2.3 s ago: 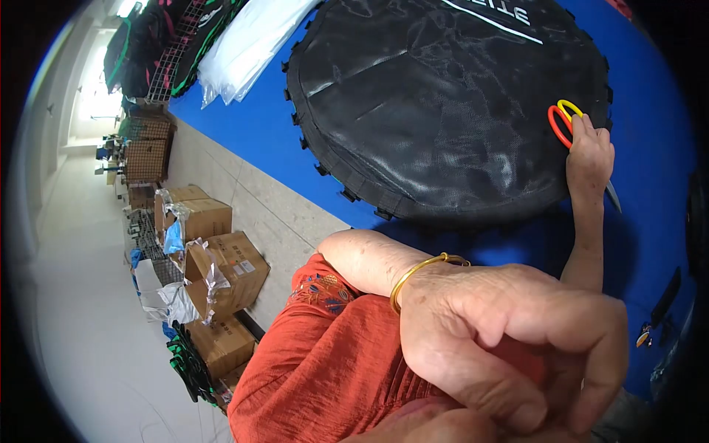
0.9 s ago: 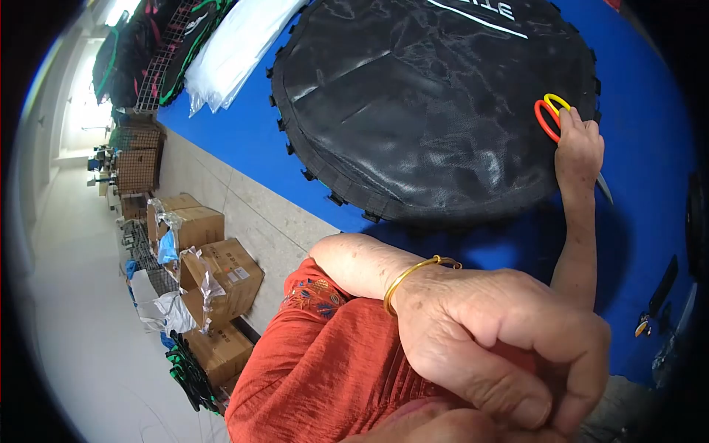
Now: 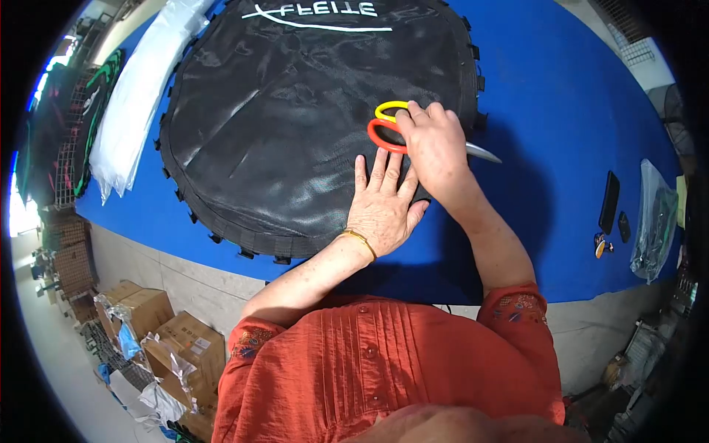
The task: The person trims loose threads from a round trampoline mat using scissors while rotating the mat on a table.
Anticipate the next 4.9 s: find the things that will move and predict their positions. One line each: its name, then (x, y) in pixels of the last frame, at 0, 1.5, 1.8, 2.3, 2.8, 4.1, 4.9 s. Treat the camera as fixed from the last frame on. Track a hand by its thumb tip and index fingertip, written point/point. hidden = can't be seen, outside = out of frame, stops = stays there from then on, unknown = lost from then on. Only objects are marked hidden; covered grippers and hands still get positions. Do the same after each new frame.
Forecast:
scissors with red and yellow handles: (419, 135) (405, 147) (404, 139) (405, 150) (401, 142) (437, 126) (459, 129)
right hand: (409, 134)/(405, 115) (396, 150)/(395, 127) (395, 142)/(395, 122) (396, 154)/(395, 132) (391, 145)/(392, 127) (431, 125)/(430, 115) (458, 128)/(446, 124)

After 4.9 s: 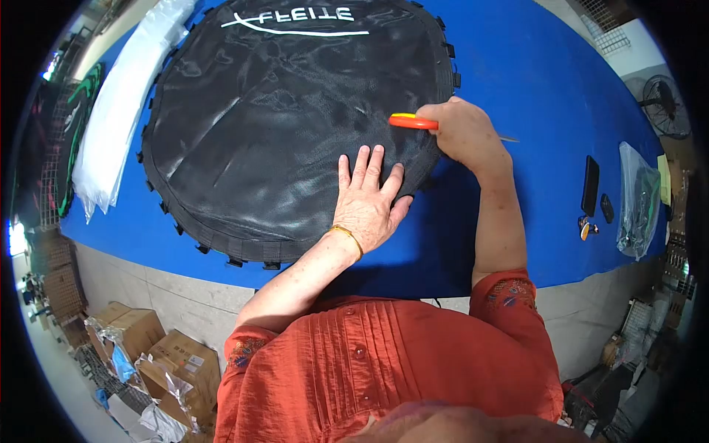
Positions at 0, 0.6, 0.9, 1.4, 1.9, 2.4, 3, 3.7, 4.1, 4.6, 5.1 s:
scissors with red and yellow handles: (438, 125) (424, 154) (403, 176) (349, 199) (332, 197) (333, 210) (314, 251) (308, 258) (307, 262) (305, 262) (304, 242)
round black trampoline mat: (296, 111) (294, 115) (294, 119) (280, 125) (268, 129) (259, 139) (245, 151) (250, 147) (248, 151) (249, 150) (274, 125)
left hand: (406, 202)/(398, 165) (401, 206)/(394, 170) (368, 235)/(356, 198) (368, 242)/(359, 219) (366, 237)/(357, 211) (319, 263)/(307, 246) (276, 263)/(266, 250) (261, 247)/(252, 226) stops
right hand: (437, 124)/(425, 121) (422, 160)/(413, 152) (407, 178)/(392, 174) (342, 211)/(331, 195) (322, 205)/(319, 196) (327, 213)/(319, 206) (310, 257)/(294, 244) (307, 260)/(295, 250) (307, 262)/(293, 253) (307, 264)/(293, 254) (300, 247)/(292, 237)

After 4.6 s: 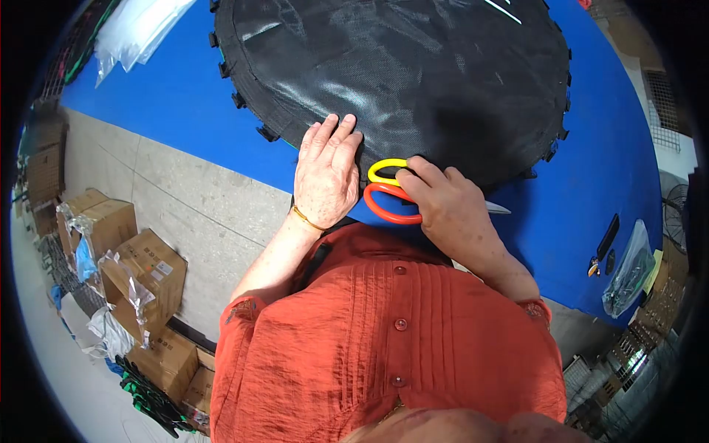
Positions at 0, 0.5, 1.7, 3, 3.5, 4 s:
scissors with red and yellow handles: (420, 195) (421, 172) (535, 91) (557, 99) (530, 161) (469, 162)
round black trampoline mat: (392, 50) (429, 43) (450, 38) (444, 34) (427, 60) (426, 72)
left hand: (348, 156)/(358, 134) (356, 158)/(358, 133) (378, 169)/(368, 130) (375, 164)/(347, 119) (316, 165)/(297, 118) (437, 207)/(444, 184)
right hand: (418, 197)/(409, 181) (413, 176)/(412, 161) (534, 92)/(536, 87) (557, 105)/(555, 98) (532, 165)/(531, 157) (463, 159)/(466, 153)

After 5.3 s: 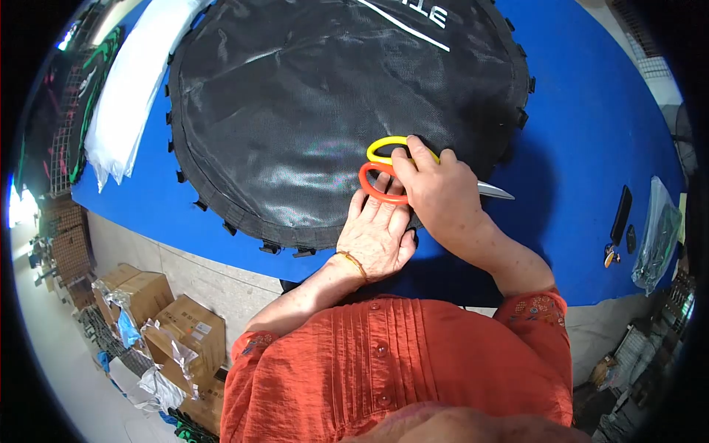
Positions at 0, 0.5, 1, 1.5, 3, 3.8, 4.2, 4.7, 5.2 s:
scissors with red and yellow handles: (417, 175) (412, 156) (388, 82) (408, 31) (504, 58) (489, 72) (491, 73) (498, 69) (500, 69)
round black trampoline mat: (346, 94) (347, 90) (346, 86) (352, 76) stops
left hand: (408, 236)/(406, 194) (412, 235)/(411, 195) (414, 233)/(411, 197) (424, 225)/(419, 187) (427, 223)/(422, 184) (426, 222)/(422, 185) (425, 221)/(420, 183) (421, 219)/(423, 204) unknown
right hand: (409, 180)/(405, 155) (405, 162)/(400, 138) (386, 88)/(383, 73) (408, 33)/(405, 28) (504, 59)/(508, 61) (482, 71)/(489, 64) (488, 75)/(493, 65) (489, 69)/(498, 57) (500, 68)/(494, 51)

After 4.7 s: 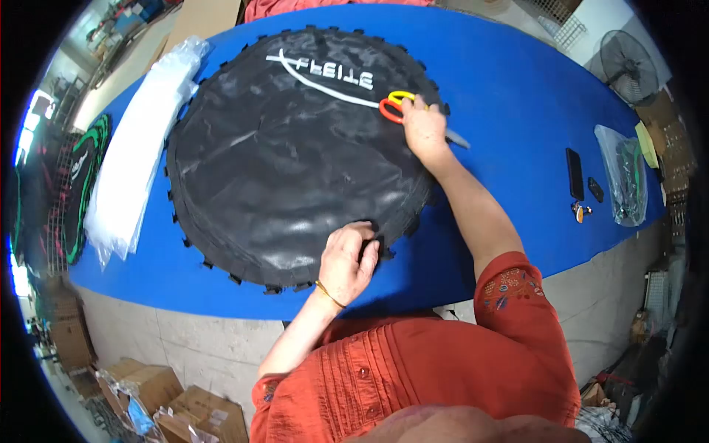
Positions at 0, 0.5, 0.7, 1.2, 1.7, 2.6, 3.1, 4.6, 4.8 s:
left hand: (374, 247)/(370, 237) outside/(398, 438) (406, 427)/(419, 425) (415, 402)/(426, 402) (425, 388)/(431, 392) (432, 367)/(439, 374) (424, 348)/(432, 359) (379, 249)/(391, 255) (349, 233)/(360, 237)

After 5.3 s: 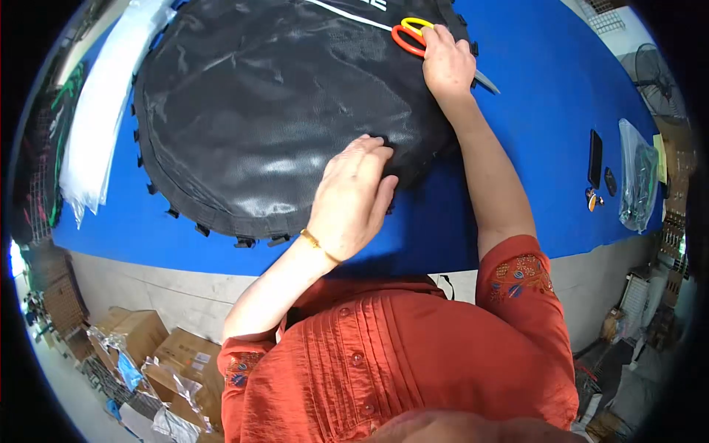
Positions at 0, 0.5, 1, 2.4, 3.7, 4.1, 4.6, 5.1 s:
scissors with red and yellow handles: (433, 50) (436, 49) (435, 50) (411, 18) (263, 54) (283, 15) (291, 8) (286, 8)
round black trampoline mat: (301, 89) (301, 89) (301, 89) (300, 82) (281, 80) stops
left hand: (390, 181)/(389, 151) (419, 134)/(400, 86) (299, 47)/(268, 27) (267, 80)/(231, 66) (251, 84)/(230, 74) (251, 82)/(240, 63) stops
right hand: (429, 45)/(428, 37) (432, 43)/(429, 31) (433, 48)/(428, 32) (396, 22)/(396, 14) (260, 57)/(261, 55) (286, 17)/(286, 18) (292, 12)/(291, 7) (286, 10)/(286, 6)

